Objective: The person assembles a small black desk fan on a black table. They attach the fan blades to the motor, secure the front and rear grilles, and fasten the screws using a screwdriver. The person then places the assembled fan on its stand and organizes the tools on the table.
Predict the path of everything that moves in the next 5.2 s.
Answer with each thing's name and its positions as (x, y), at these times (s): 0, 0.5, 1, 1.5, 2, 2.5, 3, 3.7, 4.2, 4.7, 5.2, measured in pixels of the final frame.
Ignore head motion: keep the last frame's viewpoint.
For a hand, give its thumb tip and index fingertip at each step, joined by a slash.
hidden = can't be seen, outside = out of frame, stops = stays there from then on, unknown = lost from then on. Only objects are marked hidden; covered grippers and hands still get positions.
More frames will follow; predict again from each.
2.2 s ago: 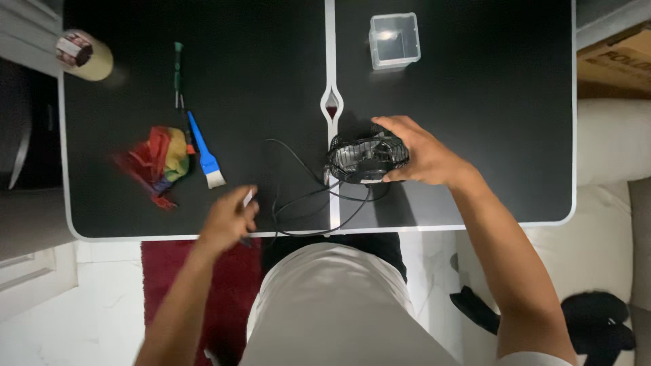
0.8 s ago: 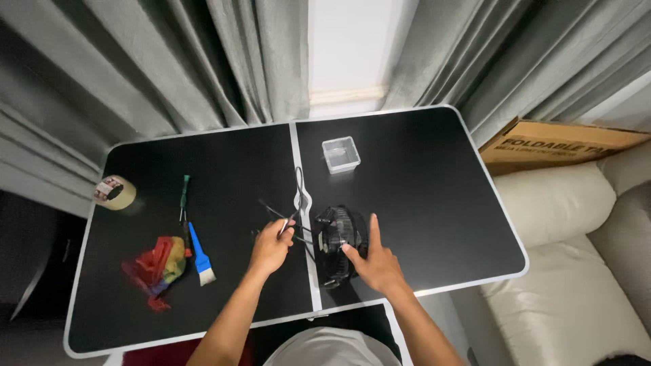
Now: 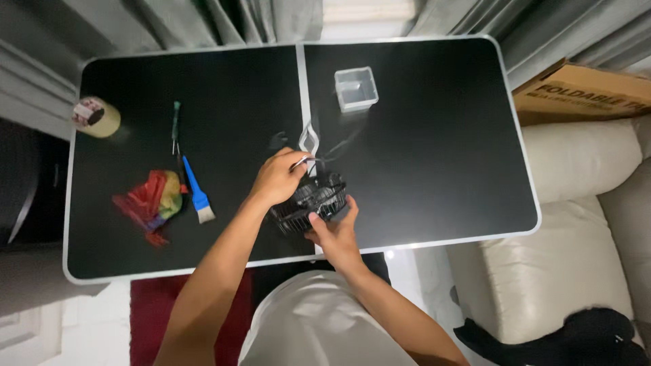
small black desk fan: (311, 202) (308, 193) (301, 190) (305, 193) (306, 196) (303, 193) (274, 102) (277, 63) stops
left hand: (305, 166)/(310, 157) (303, 165)/(310, 157) (284, 163)/(289, 151) (269, 219)/(257, 182) (273, 223)/(260, 186) (275, 215)/(263, 180) (240, 129)/(226, 88) (246, 84)/(235, 49) (259, 136)/(245, 122) (254, 135)/(241, 125) (246, 110)/(235, 104)
right hand: (313, 216)/(347, 199) (343, 186)/(339, 163) (330, 157)/(338, 154) (342, 211)/(345, 177) (329, 213)/(347, 171) (311, 215)/(341, 163) (288, 125)/(321, 71) (287, 85)/(319, 42) (338, 89)/(356, 56) (348, 126)/(359, 101) (353, 126)/(362, 105)

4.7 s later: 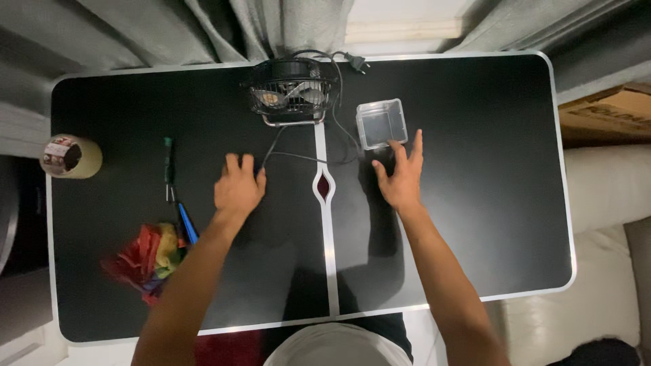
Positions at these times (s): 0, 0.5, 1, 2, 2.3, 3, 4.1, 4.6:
stubby red-handled screwdriver: hidden hidden (235, 193) (271, 297) (142, 193) (115, 135) stops
green precision screwdriver: (168, 166) (168, 166) (168, 166) (168, 166) (168, 166) (168, 166) (134, 143) (120, 132)
left hand: (263, 173)/(249, 161) (253, 142)/(240, 134) (242, 196)/(246, 179) (266, 299)/(265, 294) (154, 217)/(159, 212) (126, 154)/(122, 155) (158, 154)/(155, 156) (150, 148)/(148, 155)
right hand: (374, 165)/(390, 139) (380, 166)/(393, 142) (374, 211)/(391, 192) (296, 292)/(290, 270) (315, 268)/(317, 247) stops

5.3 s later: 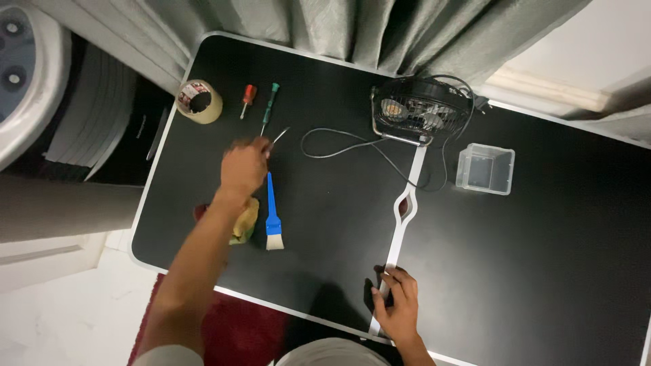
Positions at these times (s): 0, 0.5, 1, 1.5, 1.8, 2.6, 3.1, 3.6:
black precision screwdriver with red cap: (267, 149) (291, 122) (295, 112) stops
blue paintbrush: (273, 216) (273, 216) (273, 216) (273, 216) (272, 209) (318, 120) (312, 139) (312, 139)
multicolored cloth: (234, 221) (234, 221) (234, 221) (234, 221) (234, 221) (234, 221) (234, 235) (305, 209)
left hand: (267, 153)/(267, 145) (288, 118)/(297, 118) (290, 124)/(300, 122) (259, 208)/(277, 193) (281, 205)/(264, 193) (319, 126)/(314, 119) (253, 225)/(214, 201) (315, 221)/(304, 193)
right hand: (374, 289)/(383, 275) (374, 290)/(381, 277) (375, 289)/(382, 278) (350, 245)/(354, 231) (320, 178)/(322, 150) (351, 214)/(350, 200) (359, 201)/(355, 185) (381, 229)/(383, 211)

